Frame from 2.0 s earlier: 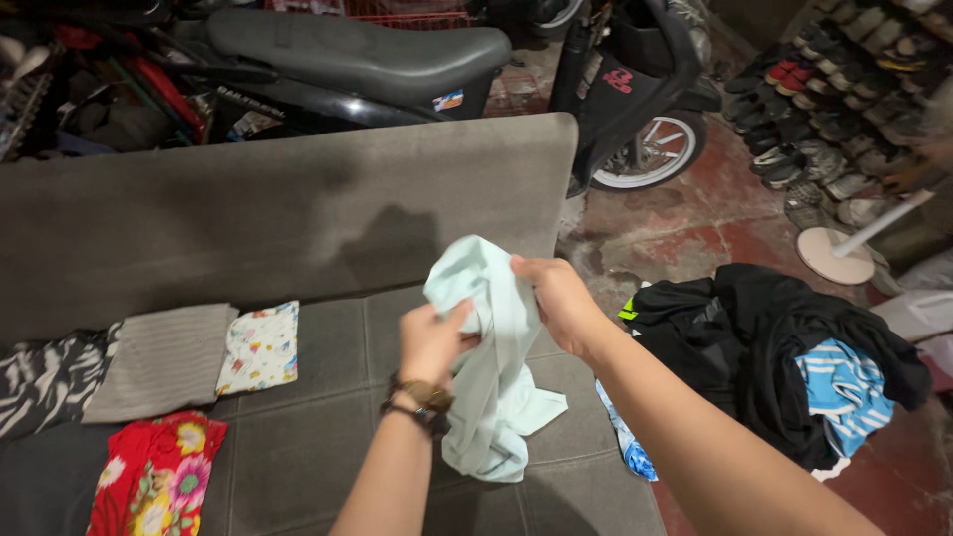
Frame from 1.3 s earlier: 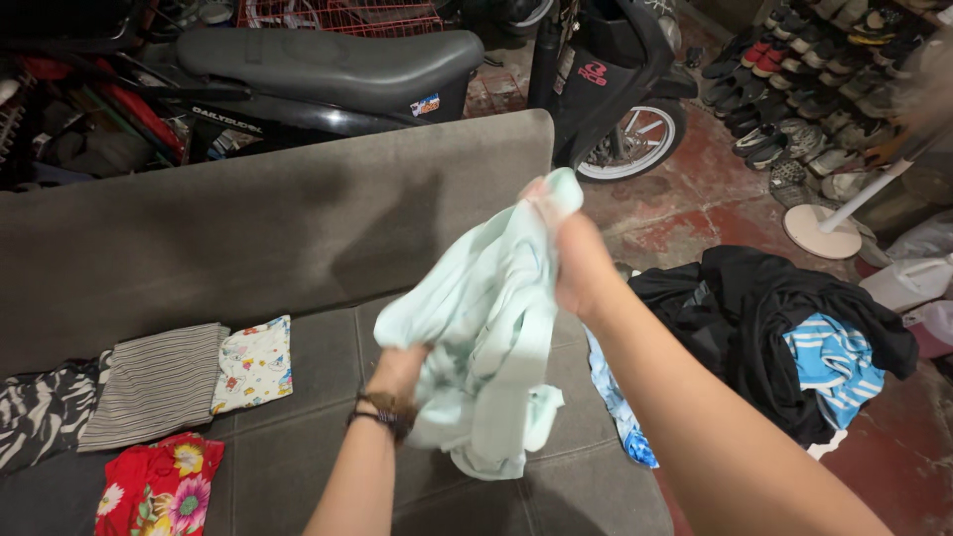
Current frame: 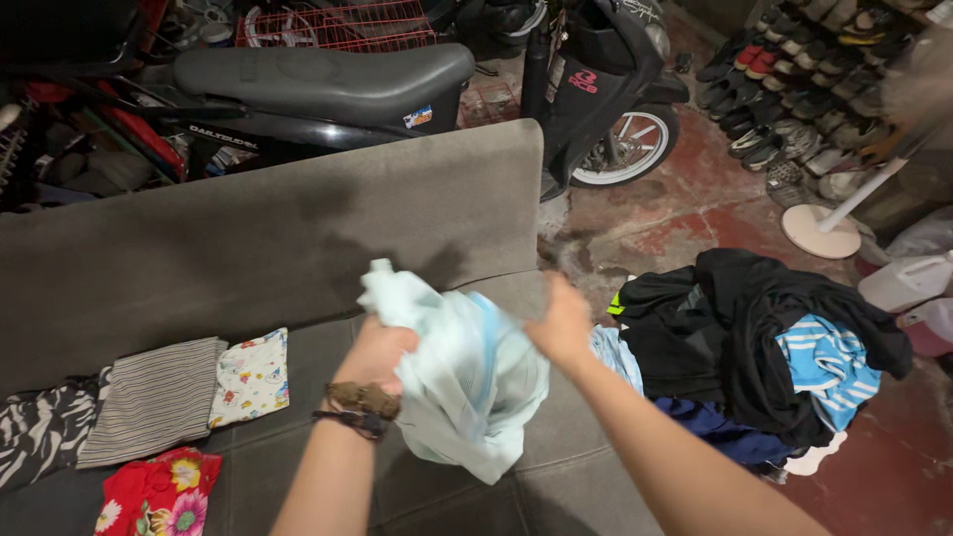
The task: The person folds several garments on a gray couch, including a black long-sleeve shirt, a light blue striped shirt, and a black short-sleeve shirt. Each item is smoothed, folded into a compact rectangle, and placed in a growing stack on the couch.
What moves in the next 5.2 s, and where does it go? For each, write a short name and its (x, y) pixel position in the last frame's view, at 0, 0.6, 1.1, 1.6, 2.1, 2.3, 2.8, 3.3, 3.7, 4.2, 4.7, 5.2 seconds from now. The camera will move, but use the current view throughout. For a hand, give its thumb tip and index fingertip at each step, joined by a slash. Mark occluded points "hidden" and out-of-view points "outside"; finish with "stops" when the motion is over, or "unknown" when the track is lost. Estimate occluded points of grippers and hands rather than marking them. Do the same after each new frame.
light blue striped polo shirt: (465, 372) (483, 385) (472, 378) (466, 341) (440, 358) (449, 349) (424, 334) (464, 359) (411, 325) (464, 349) (437, 309) (437, 348)
left hand: (421, 343)/(433, 297) (466, 329)/(462, 324) (492, 255)/(493, 248) (473, 349)/(401, 295) (399, 234)/(405, 256) (441, 289)/(425, 278) (364, 230)/(381, 229) (432, 292)/(437, 293) (340, 209)/(375, 205) (435, 300)/(425, 298) (415, 248)/(429, 244) (365, 276)/(373, 289)
right hand: (513, 311)/(536, 288) (483, 295)/(467, 302) (471, 300)/(462, 278) (441, 189)/(446, 189) (454, 299)/(451, 298) (466, 224)/(452, 237) (439, 318)/(453, 331) (398, 208)/(422, 221) (452, 325)/(461, 300) (442, 219)/(461, 206) (463, 317)/(459, 312) (460, 275)/(442, 288)

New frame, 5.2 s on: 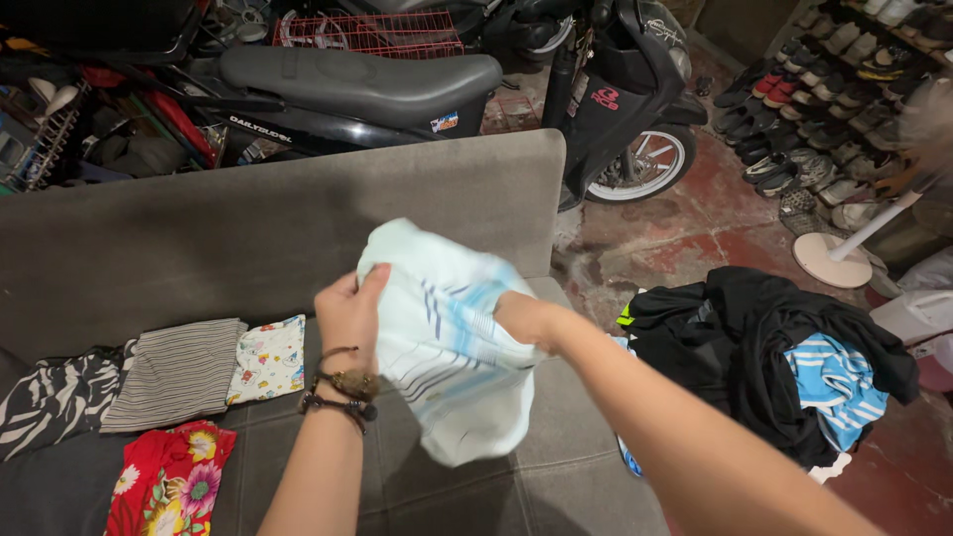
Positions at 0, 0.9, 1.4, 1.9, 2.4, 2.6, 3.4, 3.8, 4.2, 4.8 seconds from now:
light blue striped polo shirt: (450, 339) (429, 315) (481, 316) (472, 364) (436, 296) (434, 336) (401, 271) (395, 193) (410, 244) (419, 223)
left hand: (384, 268)/(391, 281) (391, 221)/(383, 220) (427, 261)/(434, 253) (476, 253)/(461, 248) (321, 163)/(335, 173) (378, 226)/(350, 137) (135, 232)/(140, 208) (51, 91)/(85, 82) (135, 183)/(161, 199) (91, 130)/(100, 135)
right hand: (474, 270)/(456, 283) (509, 304)/(513, 304) (519, 267)/(517, 236) (488, 205)/(470, 209) (514, 153)/(506, 156) (493, 139)/(478, 144) (647, 100)/(636, 92) outside (628, 117)/(621, 90) (666, 14)/(652, 9)

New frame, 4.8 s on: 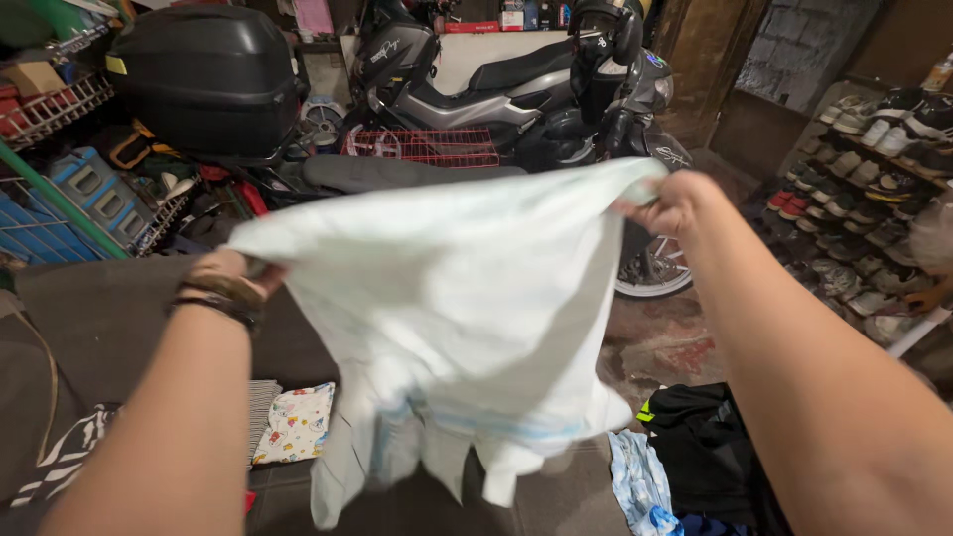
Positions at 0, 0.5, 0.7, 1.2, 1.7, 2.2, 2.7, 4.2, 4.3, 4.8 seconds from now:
light blue striped polo shirt: (462, 313) (424, 291) (445, 333) (465, 375) (436, 217) (485, 351) (494, 346) (447, 252) (441, 262) (477, 476)
left hand: (229, 223)/(231, 225) (195, 217)/(208, 218) (222, 265)/(232, 266) (230, 322)/(241, 305) (59, 116)/(84, 96) (363, 303)/(353, 285) (474, 303)/(458, 277) (112, 193)/(152, 184) (86, 218)/(126, 201) outside
right hand: (675, 166)/(664, 161) (673, 155)/(679, 148) (668, 186)/(663, 179) (706, 252)/(703, 246) (755, 28)/(738, 16) (568, 271)/(580, 231) (474, 197)/(474, 206) (746, 169)/(739, 167) (735, 190)/(726, 193) (707, 455)/(708, 464)

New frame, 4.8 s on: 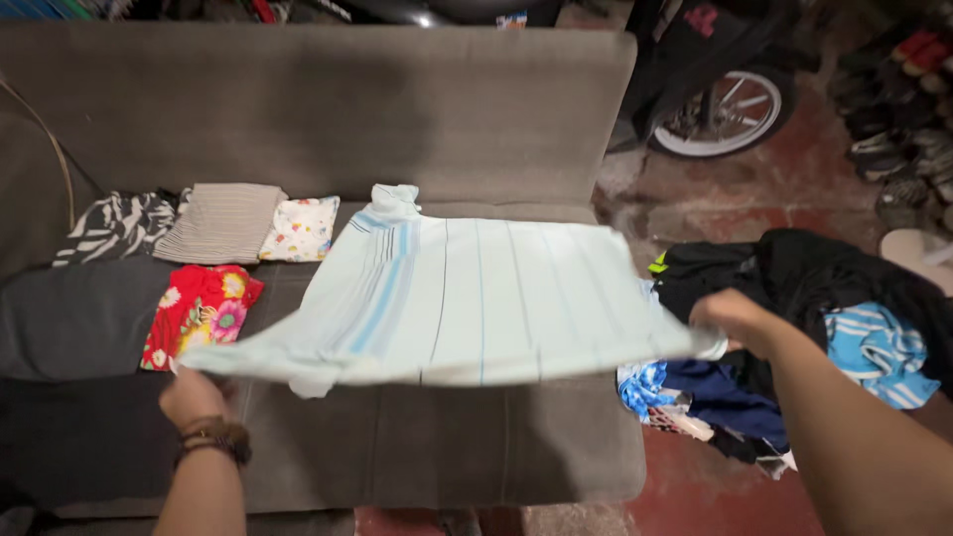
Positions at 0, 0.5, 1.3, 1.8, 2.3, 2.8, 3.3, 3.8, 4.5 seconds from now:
light blue striped polo shirt: (469, 305) (469, 323) (455, 317) (456, 324) (447, 325) (451, 327) (451, 322) (458, 321) (464, 340)
left hand: (189, 361)/(200, 355) (271, 300)/(263, 306) (431, 354)/(426, 320) (287, 396)/(254, 408) (223, 351)/(225, 371) (317, 352)/(296, 320) (287, 350)/(285, 353) (274, 349)/(271, 358) (337, 349)/(310, 343)
right hand: (698, 319)/(696, 327) (665, 306)/(665, 306) (441, 342)/(444, 316) (440, 344)/(448, 318) (442, 348)/(453, 321) (444, 351)/(458, 324) (443, 341)/(463, 317) (446, 349)/(463, 320) (615, 344)/(621, 320)

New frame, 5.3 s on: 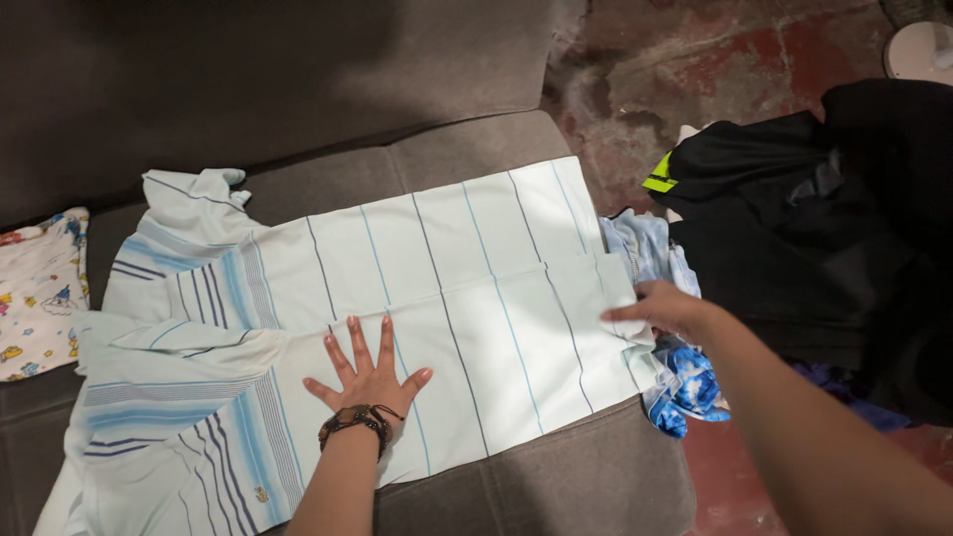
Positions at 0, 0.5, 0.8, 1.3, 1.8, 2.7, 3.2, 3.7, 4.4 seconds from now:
light blue striped polo shirt: (380, 335) (380, 332) (381, 328) (387, 320) (399, 327) (378, 358) (365, 363) (369, 354) (342, 367)
left hand: (431, 368)/(385, 320) (297, 444)/(265, 403) (134, 505)/(104, 498) (88, 526)/(88, 530) outside (344, 441)/(315, 395) (158, 374)/(168, 343) (184, 349)/(174, 308) (145, 348)/(151, 327)
right hand: (614, 308)/(621, 299) (640, 329)/(638, 313) (647, 337)/(647, 323) (686, 318)/(681, 319) (677, 338)/(679, 350) (418, 394)/(417, 341) (237, 385)/(217, 382) (242, 333)/(229, 326) (200, 337)/(202, 326)

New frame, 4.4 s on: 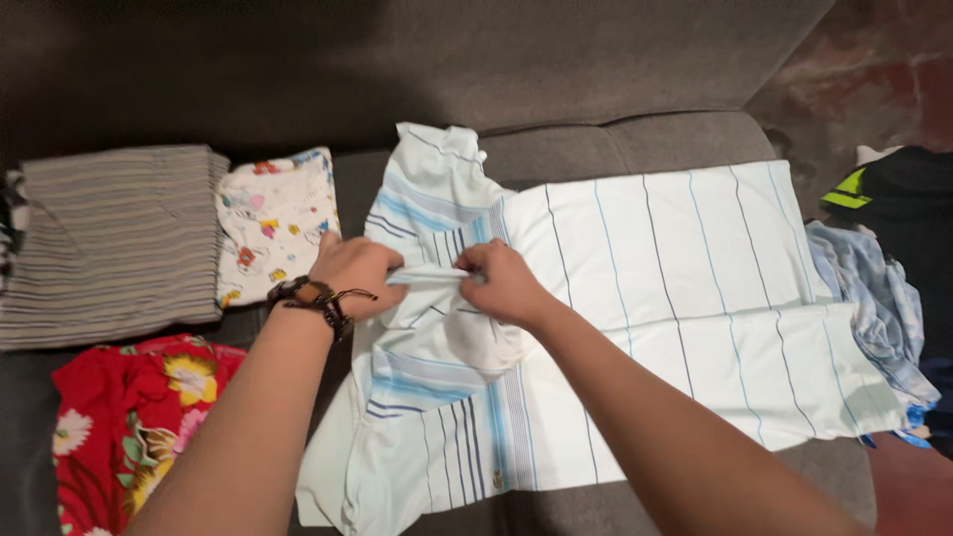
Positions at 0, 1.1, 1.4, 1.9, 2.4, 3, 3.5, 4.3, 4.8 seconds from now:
light blue striped polo shirt: (596, 331) (599, 325) (605, 322) (600, 334) (614, 322) (627, 333) (598, 382) (603, 382) (620, 389)
left hand: (404, 289)/(401, 272) (360, 372)/(372, 347) (403, 385)/(398, 356) (408, 292)/(381, 288) (380, 215)/(341, 242) (377, 212)/(315, 248) (404, 392)/(369, 394) (419, 400)/(392, 383) (354, 372)/(359, 334)
right hand: (460, 285)/(456, 275) (536, 351)/(511, 342) (503, 435)/(475, 374) (597, 306)/(586, 262) (758, 196)/(750, 153) (821, 206)/(806, 202) (864, 333)/(854, 323) (536, 365)/(550, 340) (527, 361)/(537, 338)

